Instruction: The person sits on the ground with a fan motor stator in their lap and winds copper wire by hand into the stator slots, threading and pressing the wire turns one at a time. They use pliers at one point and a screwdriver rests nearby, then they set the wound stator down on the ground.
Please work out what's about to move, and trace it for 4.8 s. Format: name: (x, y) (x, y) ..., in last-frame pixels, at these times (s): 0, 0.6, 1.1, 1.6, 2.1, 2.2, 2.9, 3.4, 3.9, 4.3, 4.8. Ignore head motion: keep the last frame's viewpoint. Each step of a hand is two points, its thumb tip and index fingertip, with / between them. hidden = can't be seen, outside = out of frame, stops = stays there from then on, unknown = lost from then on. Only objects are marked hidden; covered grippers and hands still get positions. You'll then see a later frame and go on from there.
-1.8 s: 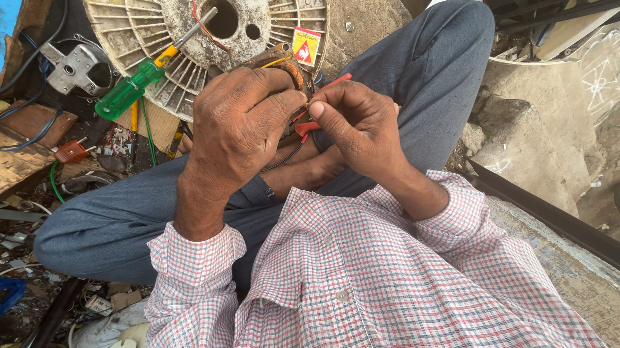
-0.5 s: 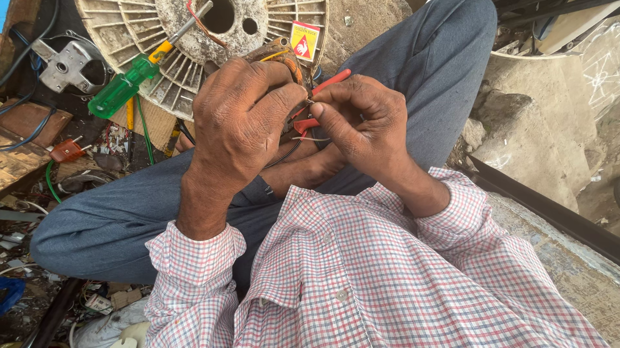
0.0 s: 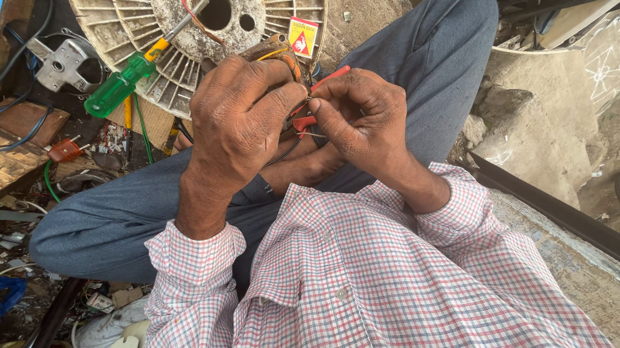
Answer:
fan motor stator with copper windings and leads: (275, 66) (275, 64) (275, 62) (275, 62) (269, 81) (267, 80) (269, 83) (270, 85) (267, 91) (263, 79) (267, 79)
left hand: (307, 119)/(301, 91) (304, 111)/(304, 90) (302, 111)/(308, 93) (320, 121)/(312, 95) (240, 89)/(223, 65) (166, 61)/(149, 45) (250, 81)/(230, 63) (243, 73)/(231, 66) (229, 66)/(214, 55) (281, 99)/(277, 87) (293, 104)/(277, 90)
right hand: (315, 105)/(317, 96) (318, 107)/(317, 96) (319, 111)/(318, 101) (321, 115)/(321, 103) (325, 119)/(325, 97) (327, 116)/(326, 93) (339, 115)/(344, 109) (365, 80)/(367, 75) (325, 144)/(324, 131) (322, 152)/(315, 136) (340, 104)/(336, 87)

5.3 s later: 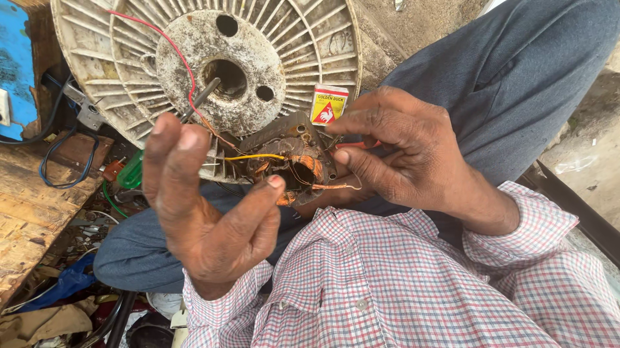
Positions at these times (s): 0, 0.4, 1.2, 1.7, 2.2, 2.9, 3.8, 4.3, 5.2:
left hand: (277, 182)/(283, 185) (273, 180)/(273, 183) (286, 182)/(278, 173) (263, 174)/(251, 168) (254, 176)/(242, 168) (250, 170)/(239, 165) (223, 188)/(208, 176) (227, 182)/(214, 169) (173, 176)/(153, 176)
right hand: (339, 156)/(334, 125) (348, 149)/(343, 137) (358, 148)/(355, 136) (360, 144)/(357, 134) (322, 179)/(324, 144) (331, 161)/(332, 150) (399, 130)/(400, 111) (374, 124)/(370, 89) (376, 176)/(389, 146)

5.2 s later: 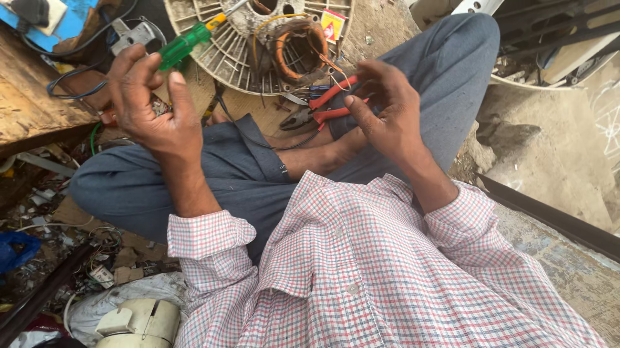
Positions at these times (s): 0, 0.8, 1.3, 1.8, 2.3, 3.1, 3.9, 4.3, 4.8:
left hand: (172, 75)/(159, 58) (255, 73)/(241, 56) (267, 46)/(259, 34) (249, 51)/(240, 34) (315, 69)/(288, 40) (297, 70)/(289, 48) (307, 89)/(295, 59) (302, 92)/(296, 51) (299, 84)/(292, 49)
right hand: (350, 102)/(360, 67) (351, 89)/(356, 82) (350, 89)/(354, 80) (351, 95)/(356, 86) (345, 94)/(350, 84) (339, 93)/(350, 84) (345, 91)/(354, 84) (348, 92)/(355, 83) (351, 92)/(354, 84)

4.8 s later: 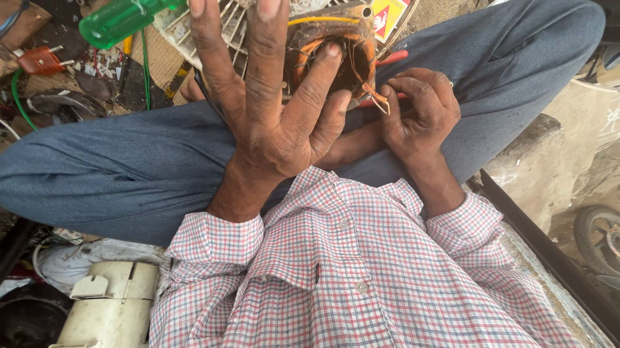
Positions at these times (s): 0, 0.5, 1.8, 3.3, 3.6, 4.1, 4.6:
left hand: (332, 98)/(332, 42) (332, 106)/(310, 54) (342, 99)/(326, 49) (303, 23)/outside (293, 39)/outside (302, 35)/outside (294, 42)/outside

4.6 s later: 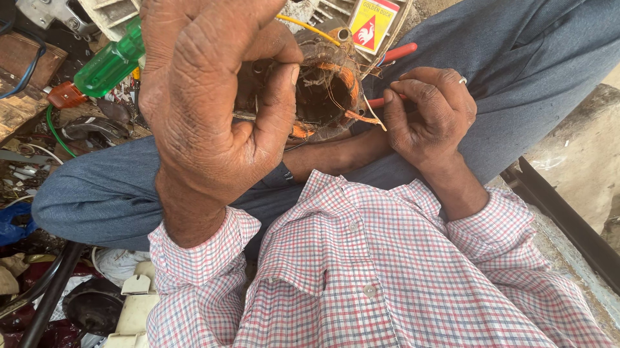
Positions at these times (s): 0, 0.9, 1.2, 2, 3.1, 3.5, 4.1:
left hand: (269, 75)/(270, 15) (244, 72)/(242, 16) (245, 73)/(257, 24) (262, 82)/(280, 66) (142, 29)/(123, 4) (90, 82)/(55, 65) (18, 218)/outside
right hand: (387, 91)/(398, 89) (383, 85)/(395, 83) (383, 86)/(394, 83) (387, 91)/(397, 88) (383, 80)/(394, 74) (389, 85)/(397, 80) (315, 136)/(303, 94)

